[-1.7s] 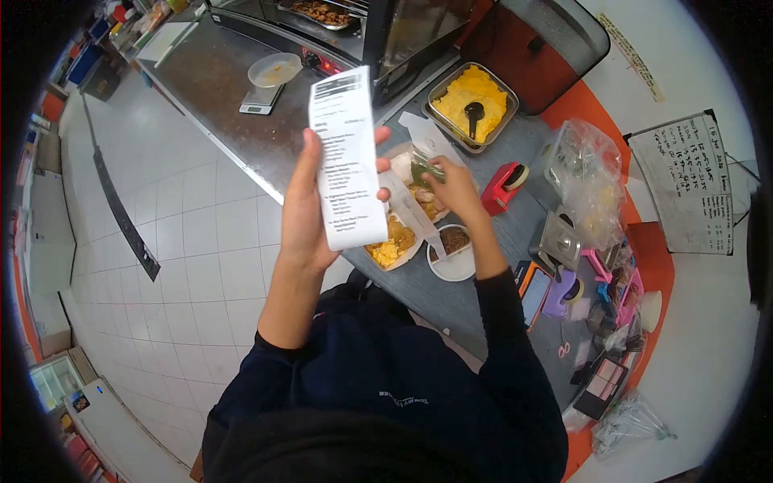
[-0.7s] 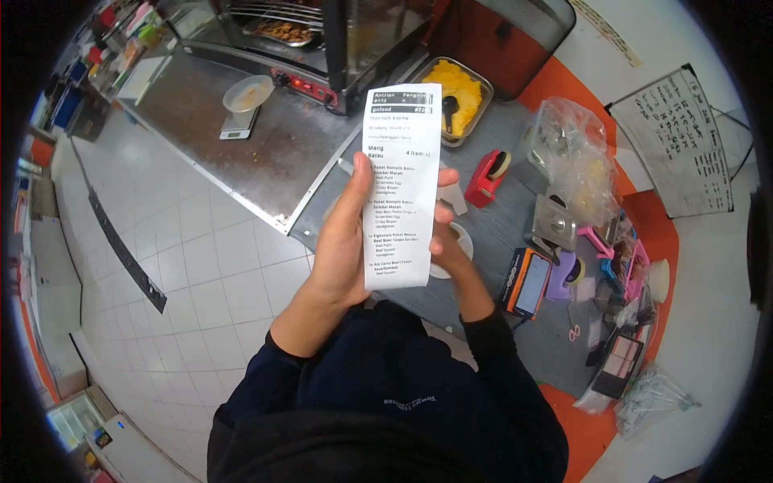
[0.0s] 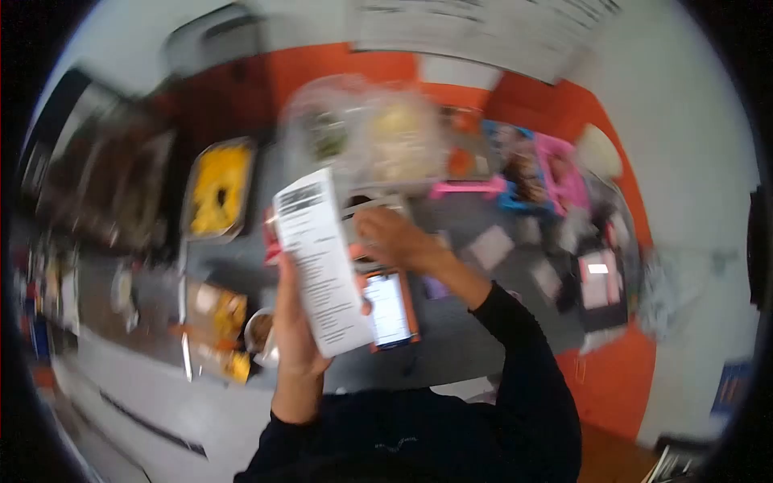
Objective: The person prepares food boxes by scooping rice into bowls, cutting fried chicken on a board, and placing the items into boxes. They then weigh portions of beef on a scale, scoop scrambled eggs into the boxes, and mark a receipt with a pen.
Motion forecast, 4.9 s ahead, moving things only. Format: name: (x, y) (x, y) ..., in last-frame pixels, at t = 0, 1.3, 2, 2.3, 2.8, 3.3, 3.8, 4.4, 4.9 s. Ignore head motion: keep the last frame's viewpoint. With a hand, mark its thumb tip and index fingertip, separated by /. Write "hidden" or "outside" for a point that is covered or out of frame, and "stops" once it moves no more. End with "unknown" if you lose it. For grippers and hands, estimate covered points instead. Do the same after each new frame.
printed order receipt: (324, 263) (497, 163) (335, 246) (177, 336) (144, 346) (158, 362) (174, 338) hidden hidden
clear sachet of brown sauce: hidden hidden (428, 232) (260, 325) (223, 305) (235, 294) (230, 299) stops
clear sachet of brown sauce: hidden hidden (426, 249) (226, 348) (173, 374) (181, 370) (188, 350) (202, 364) (208, 359)
left hand: (278, 259)/(323, 230) (472, 151)/(496, 149) (395, 264)/(361, 238) (206, 346)/(189, 334) (158, 362)/(149, 350) (166, 361)/(167, 355) (185, 348)/(171, 338) (201, 365)/(191, 349) (205, 363)/(196, 350)
right hand: (367, 241)/(369, 226) (571, 165)/(576, 168) (443, 229)/(440, 221) (253, 331)/(246, 326) (199, 313)/(206, 306) (226, 309)/(226, 306) (207, 302)/(215, 294) (201, 308)/(205, 300) (244, 326)/(248, 322)

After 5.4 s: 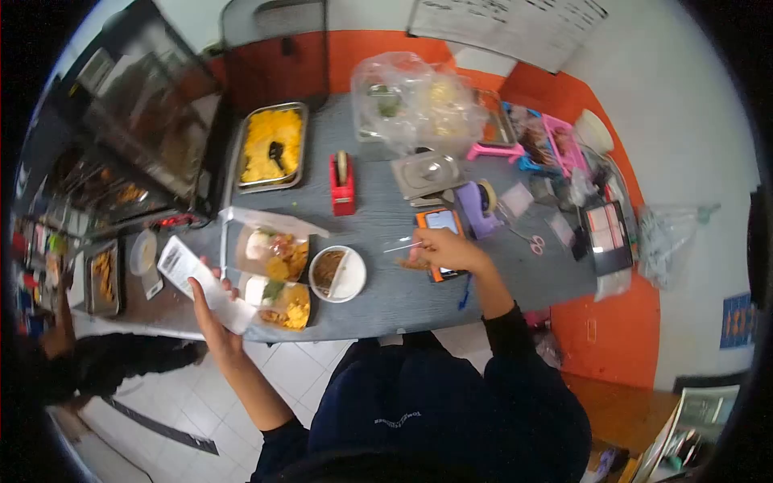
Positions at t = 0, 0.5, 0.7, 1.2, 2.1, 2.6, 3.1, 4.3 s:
printed order receipt: (205, 285) (424, 227) (452, 228) (435, 293) (399, 382) (486, 283) (595, 222) (627, 224)
small clear plastic bag: (402, 246) (571, 214) (592, 182) hidden hidden hidden hidden hidden
left hand: (197, 280)/(206, 260) (411, 211)/(436, 199) (449, 213)/(464, 200) (426, 303)/(440, 262) (389, 411)/(395, 368) (489, 301)/(496, 249) (604, 220)/(619, 197) (634, 210)/(648, 210)
right hand: (417, 250)/(422, 251) (576, 210)/(571, 209) (596, 181)/(589, 179) (632, 128)/(630, 119) (710, 245)/(716, 239) (713, 266)/(719, 263) (712, 303)/(724, 298) (610, 246)/(608, 232)

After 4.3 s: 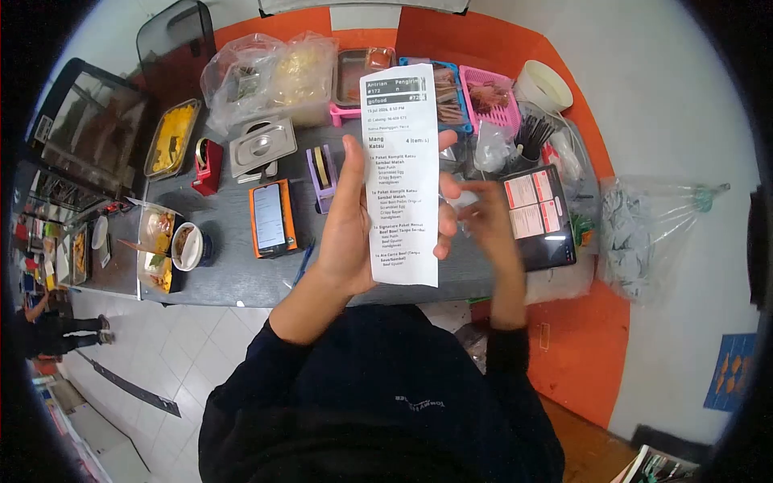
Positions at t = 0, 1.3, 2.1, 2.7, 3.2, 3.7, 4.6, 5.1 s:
printed order receipt: (401, 175) (364, 290) (365, 247) stops
blue pen: (302, 264) (357, 226) (388, 254) (391, 266) (399, 267) (395, 273) (400, 278) (395, 281)
left hand: (340, 140)/(448, 136) (357, 284)/(345, 270) (373, 260)/(351, 233) (378, 266)/(351, 234) (380, 270)/(352, 234) (379, 272)/(352, 234) (376, 275)/(354, 236) (374, 279)/(354, 233)
right hand: (461, 226)/(463, 202) (368, 235)/(365, 230) (370, 250)/(372, 244) (372, 261)/(374, 256) (381, 264)/(384, 258) (377, 270)/(380, 265) (382, 272)/(385, 268) (378, 276)/(381, 271)

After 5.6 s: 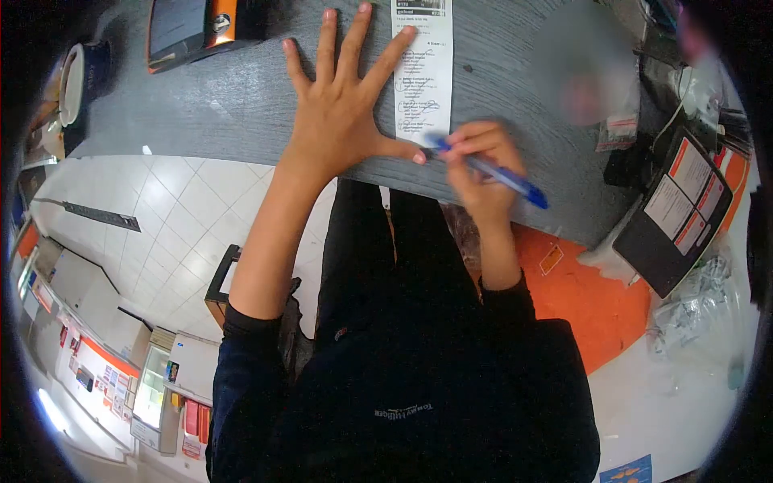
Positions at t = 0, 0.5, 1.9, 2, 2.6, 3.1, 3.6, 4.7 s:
blue pen: (487, 169) (430, 58) (437, 69) stops
small packet of green garnish: hidden hidden (112, 59) (128, 50) hidden hidden hidden (132, 45)
left hand: (420, 156)/(417, 37) (414, 164)/(393, 24) (67, 96)/(80, 81) (59, 102)/(64, 91) unknown
right hand: (455, 144)/(467, 142) (445, 66)/(411, 35) unknown

